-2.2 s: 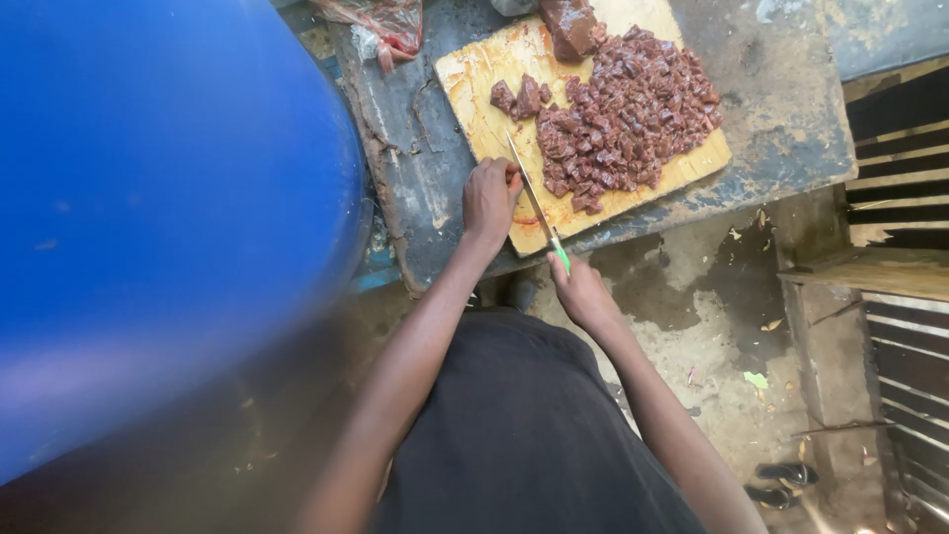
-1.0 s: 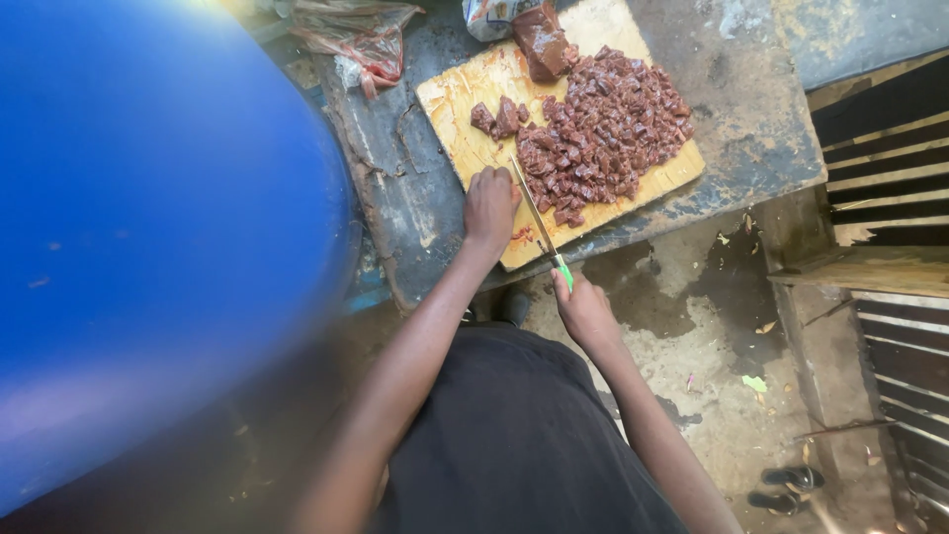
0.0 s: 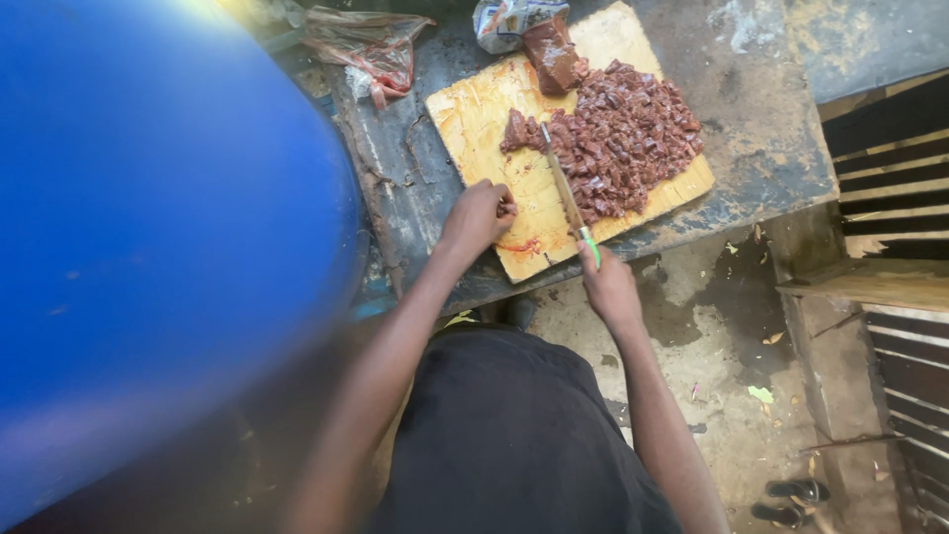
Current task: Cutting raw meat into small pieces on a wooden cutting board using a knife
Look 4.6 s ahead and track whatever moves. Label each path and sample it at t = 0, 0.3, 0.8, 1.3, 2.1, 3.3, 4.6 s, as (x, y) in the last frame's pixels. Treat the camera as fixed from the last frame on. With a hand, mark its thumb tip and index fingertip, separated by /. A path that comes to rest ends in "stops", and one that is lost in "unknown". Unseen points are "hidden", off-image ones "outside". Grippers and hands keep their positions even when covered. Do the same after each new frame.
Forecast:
green-handled knife: (571, 203) (599, 188) (551, 219) (538, 228) (542, 261) (535, 242) (547, 241)
small piece of raw meat: (501, 205) (510, 211) (521, 217) (518, 219) (506, 218) (515, 216) (518, 204)
right hand: (574, 248)/(578, 274) (604, 224)/(608, 256) (563, 264)/(563, 292) (552, 270)/(560, 295) (561, 304)/(578, 318) (553, 287)/(560, 315) (564, 288)/(572, 311)

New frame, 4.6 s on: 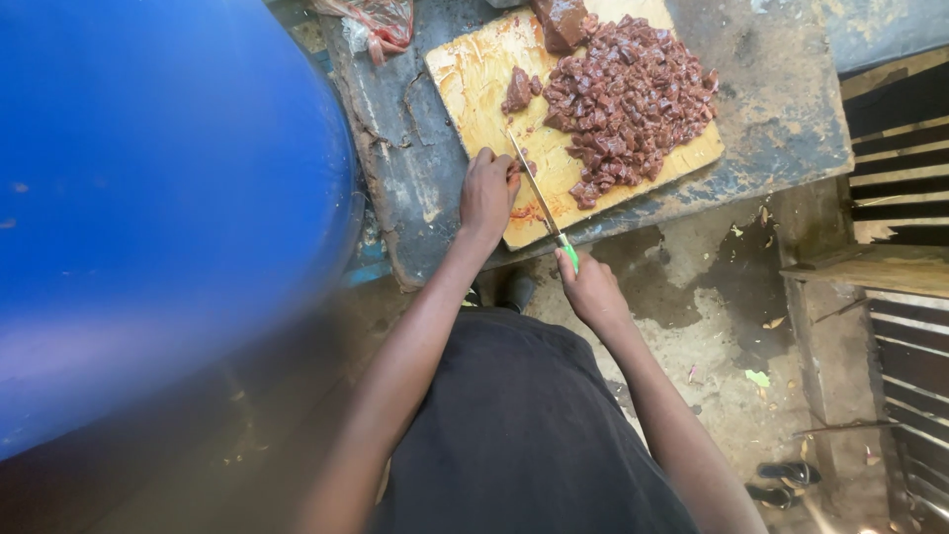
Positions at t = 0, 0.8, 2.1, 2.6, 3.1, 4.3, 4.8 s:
green-handled knife: (544, 206) (574, 191) (538, 191) (544, 207) (537, 200) (530, 203) (536, 220)
right hand: (559, 254)/(567, 279) (581, 235)/(583, 266) (553, 239)/(557, 272) (557, 252)/(563, 283) (550, 247)/(565, 278) (544, 249)/(548, 281) (551, 266)/(565, 289)

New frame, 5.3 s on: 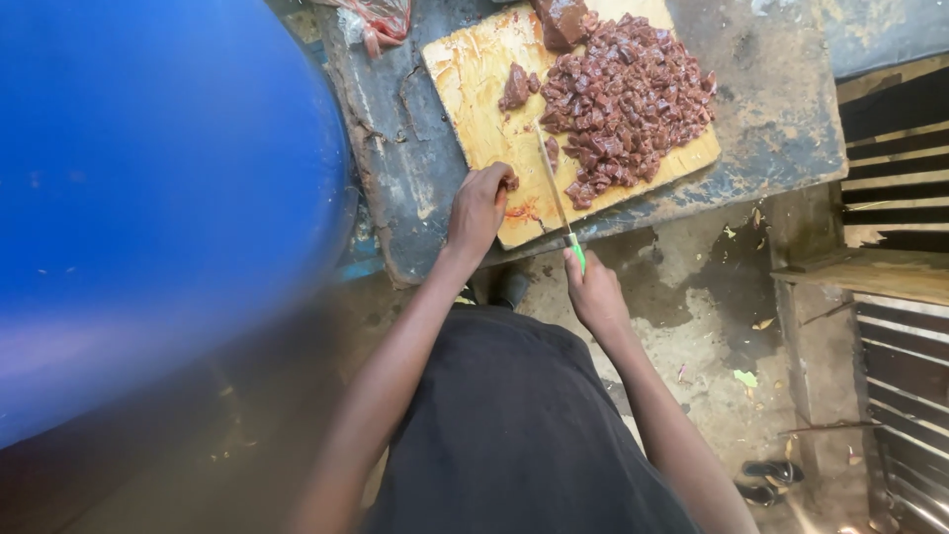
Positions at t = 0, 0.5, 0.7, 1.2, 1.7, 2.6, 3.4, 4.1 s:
green-handled knife: (560, 206) (525, 190) (525, 188) (531, 207) (577, 183) (554, 176) (534, 183) (518, 168)
small piece of raw meat: (509, 181) (502, 178) (503, 175) (498, 162) (533, 154) hidden hidden hidden
wedge-shaped piece of raw meat: (515, 88) (515, 88) (515, 88) (515, 88) (515, 88) (507, 147) (514, 156) (503, 158)
left hand: (505, 193)/(512, 183) (509, 188)/(507, 180) (508, 184)/(507, 179) (501, 174)/(502, 172) (537, 167)/(537, 164) (494, 162)/(514, 133) (512, 161)/(513, 155) (506, 175)/(506, 164)
right hand: (567, 252)/(572, 277) (540, 238)/(550, 271) (541, 232)/(549, 261) (544, 259)/(557, 286) (581, 243)/(579, 272) (566, 224)/(564, 254) (541, 232)/(550, 253) (530, 216)/(536, 249)

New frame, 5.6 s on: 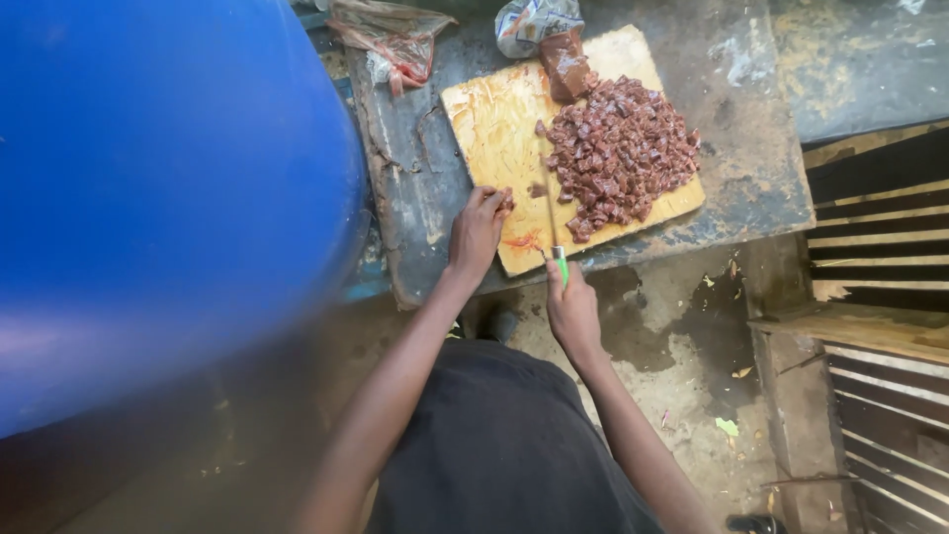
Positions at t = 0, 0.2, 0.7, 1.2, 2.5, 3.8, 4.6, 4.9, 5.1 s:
green-handled knife: (552, 217) (531, 215) (512, 192) (522, 206) (555, 215) (561, 223) (526, 211) (543, 233) (542, 227)
wedge-shaped piece of raw meat: (504, 202) (510, 198) (511, 190) (516, 189) (518, 204) (518, 196) (510, 195) (521, 197) (527, 202)
left hand: (508, 212)/(506, 199) (507, 207)/(509, 198) (502, 204)/(506, 199) (513, 208)/(512, 195) (518, 221)/(514, 198) (505, 205)/(520, 197) (513, 204)/(511, 199) (526, 204)/(521, 202) (525, 211)/(522, 208)
right hand: (546, 263)/(549, 286) (535, 259)/(536, 282) (522, 233)/(528, 261) (534, 249)/(539, 270) (560, 260)/(560, 289) (566, 266)/(566, 292) (535, 256)/(539, 278) (554, 277)/(559, 302) (553, 272)/(556, 297)

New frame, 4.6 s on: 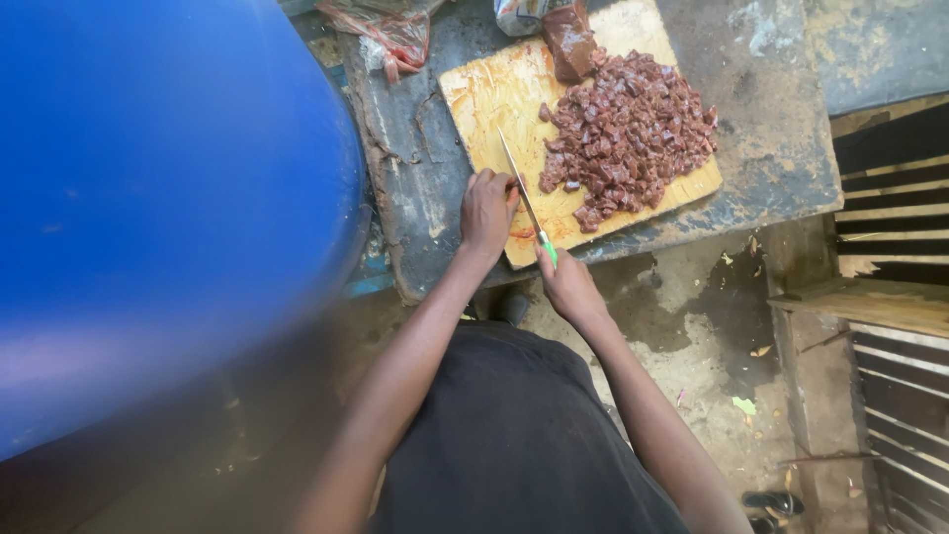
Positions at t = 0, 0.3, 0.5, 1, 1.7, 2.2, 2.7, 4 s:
green-handled knife: (528, 203) (546, 225) (545, 218) (618, 195) (557, 183) (521, 133) (530, 192) (521, 162)
large chunk of raw meat: (569, 42) (569, 42) (569, 42) (571, 36) (507, 124) (489, 121) (491, 131) (495, 161)
wedge-shaped piece of raw meat: (512, 184) (524, 187) (529, 191) hidden hidden hidden hidden hidden
left hand: (515, 194)/(513, 189) (528, 194)/(523, 192) (528, 201)/(525, 197) (544, 68)/(571, 45) (512, 145)/(515, 125) (510, 145)/(508, 133) (504, 144)/(509, 142) (502, 173)/(499, 153)
right hand: (538, 250)/(543, 273) (558, 272)/(564, 296) (557, 267)/(561, 291) (600, 249)/(591, 272) (551, 233)/(548, 255) (530, 184)/(526, 210) (534, 245)/(544, 266) (534, 208)/(529, 239)

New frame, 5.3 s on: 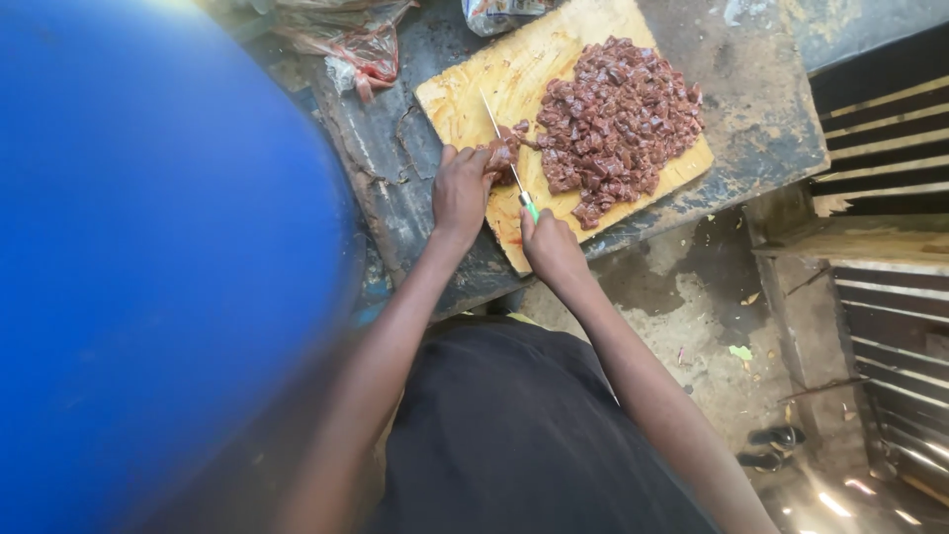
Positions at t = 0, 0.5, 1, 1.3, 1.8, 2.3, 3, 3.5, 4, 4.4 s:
green-handled knife: (512, 163) (529, 189) (550, 190) (552, 181) (525, 173) (522, 181) (528, 197) (532, 192) (540, 190) (552, 202)
large chunk of raw meat: (488, 163) (504, 173) (505, 174) (506, 172) (508, 173) (506, 176) (507, 186) (507, 178) (509, 188) (508, 193)
left hand: (491, 181)/(491, 163) (490, 194)/(501, 180) (520, 185)/(515, 172) (514, 181)/(512, 164) (514, 192)/(515, 172) (509, 191)/(514, 180) (510, 201)/(514, 192) (511, 198)/(508, 193) (501, 199)/(506, 193) (502, 204)/(509, 198)
right hand: (520, 211)/(536, 231) (543, 244)/(564, 261) (568, 237)/(571, 254) (564, 230)/(563, 252) (539, 227)/(553, 244) (534, 237)/(552, 247) (536, 258)/(556, 268) (550, 252)/(573, 259) (559, 248)/(581, 258) (574, 247)/(568, 268)

